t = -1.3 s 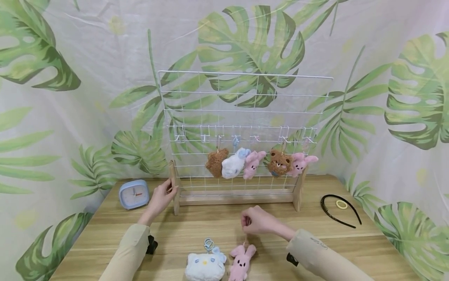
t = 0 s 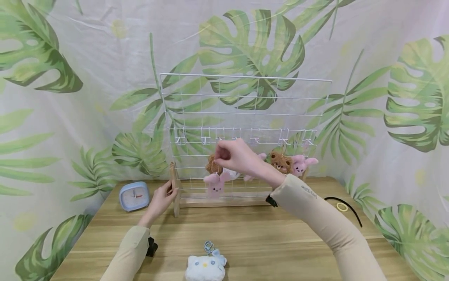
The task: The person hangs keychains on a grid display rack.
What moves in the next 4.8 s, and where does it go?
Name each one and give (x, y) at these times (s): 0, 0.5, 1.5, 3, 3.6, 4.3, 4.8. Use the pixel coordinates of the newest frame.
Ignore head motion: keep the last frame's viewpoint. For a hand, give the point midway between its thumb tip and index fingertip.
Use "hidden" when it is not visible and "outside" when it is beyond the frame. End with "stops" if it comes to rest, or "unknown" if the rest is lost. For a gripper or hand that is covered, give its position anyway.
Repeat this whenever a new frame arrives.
pink bunny plush keychain: (216, 185) (203, 169) stops
white cat plush keychain: (206, 268) (206, 268) (206, 268) (206, 268) (206, 268) (208, 231) (193, 196)
right hand: (209, 160) (196, 138) (201, 138) (206, 240) (205, 238) (199, 213) (186, 170)

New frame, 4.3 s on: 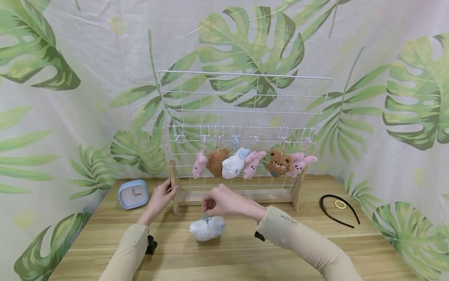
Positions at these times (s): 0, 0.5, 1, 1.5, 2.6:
white cat plush keychain: (208, 229) (193, 194) (180, 170) (178, 164) (178, 165)
right hand: (198, 212) (185, 168) (171, 141) (170, 136) (210, 182)

